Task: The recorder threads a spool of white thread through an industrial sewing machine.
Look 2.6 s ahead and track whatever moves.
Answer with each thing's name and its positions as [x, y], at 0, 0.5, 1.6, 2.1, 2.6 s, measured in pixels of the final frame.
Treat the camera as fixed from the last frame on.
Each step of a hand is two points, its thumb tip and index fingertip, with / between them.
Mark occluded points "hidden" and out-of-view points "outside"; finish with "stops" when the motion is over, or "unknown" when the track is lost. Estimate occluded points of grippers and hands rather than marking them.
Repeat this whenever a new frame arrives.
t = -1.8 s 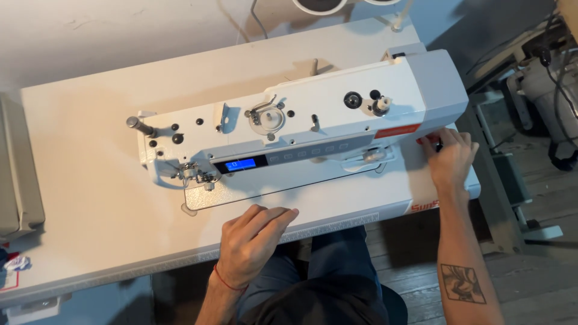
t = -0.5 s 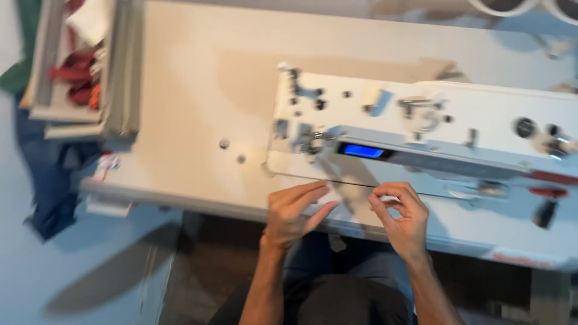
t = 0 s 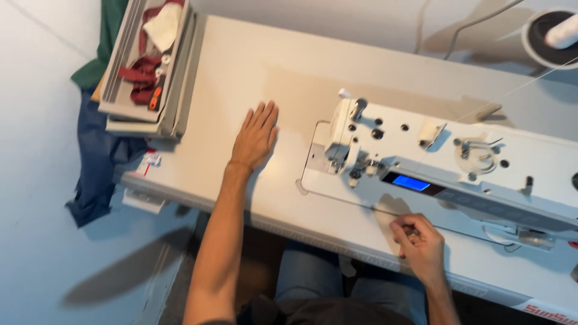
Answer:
left hand: [276, 132]/[277, 108] [287, 172]/[255, 129] outside outside outside
right hand: [393, 225]/[395, 221] [394, 232]/[396, 221] [563, 224]/outside unknown

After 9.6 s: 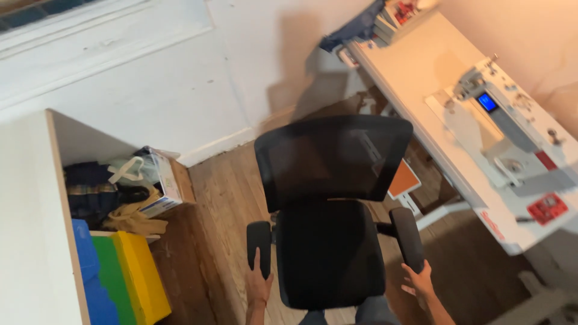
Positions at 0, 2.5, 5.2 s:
left hand: [272, 272]/[257, 248] outside unknown
right hand: [401, 265]/[425, 259] outside unknown

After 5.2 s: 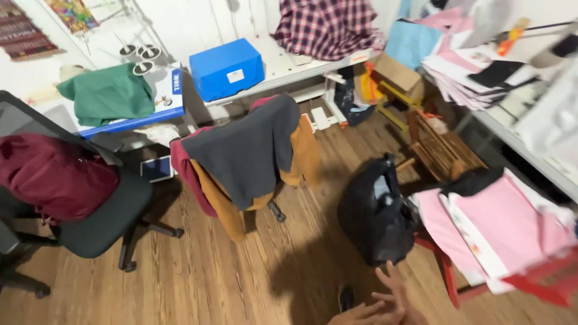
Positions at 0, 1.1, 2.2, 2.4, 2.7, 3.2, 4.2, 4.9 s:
empty silver bobbin: hidden [269, 54] [266, 38] outside [287, 23] [259, 124] outside hidden
left hand: outside/[393, 309] [241, 64]/[223, 69] [258, 25]/[254, 20] outside [292, 7]/outside [265, 119]/[258, 113] unknown
right hand: [391, 302]/[389, 277] [278, 65]/[277, 57] [269, 39]/[265, 38] [274, 4]/outside [289, 36]/[280, 30] [261, 136]/[249, 131] outside unknown

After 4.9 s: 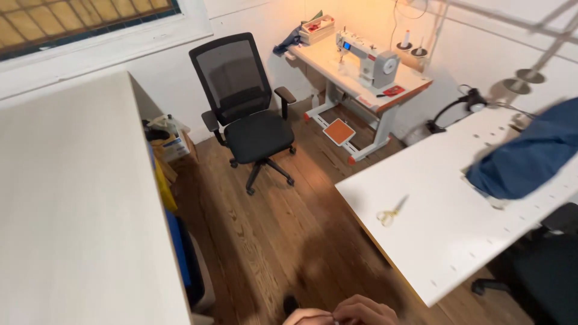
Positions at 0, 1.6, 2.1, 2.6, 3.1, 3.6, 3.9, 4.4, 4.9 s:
empty silver bobbin: [336, 320] hidden hidden [301, 108] [322, 73] [354, 45] [353, 47] stops
left hand: [334, 323]/[333, 317] [271, 135]/[275, 135] unknown

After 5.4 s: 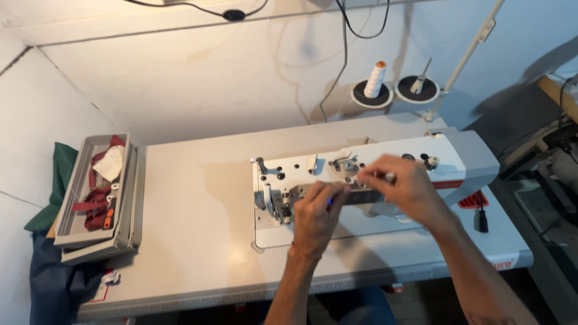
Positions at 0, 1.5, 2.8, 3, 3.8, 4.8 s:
white thread strand: [352, 183] [345, 176] [339, 173] [345, 174] [335, 176] [350, 170]
left hand: [349, 189]/[346, 183] [339, 193]/[335, 189] [339, 195]/[334, 194] [338, 194]/[334, 192] [339, 198]/[334, 195] [346, 191]/[341, 191]
right hand: [363, 178]/[360, 172] [358, 168]/[358, 161] [354, 151]/[351, 152] [362, 163]/[358, 159] [343, 152]/[340, 150] [358, 153]/[358, 147]

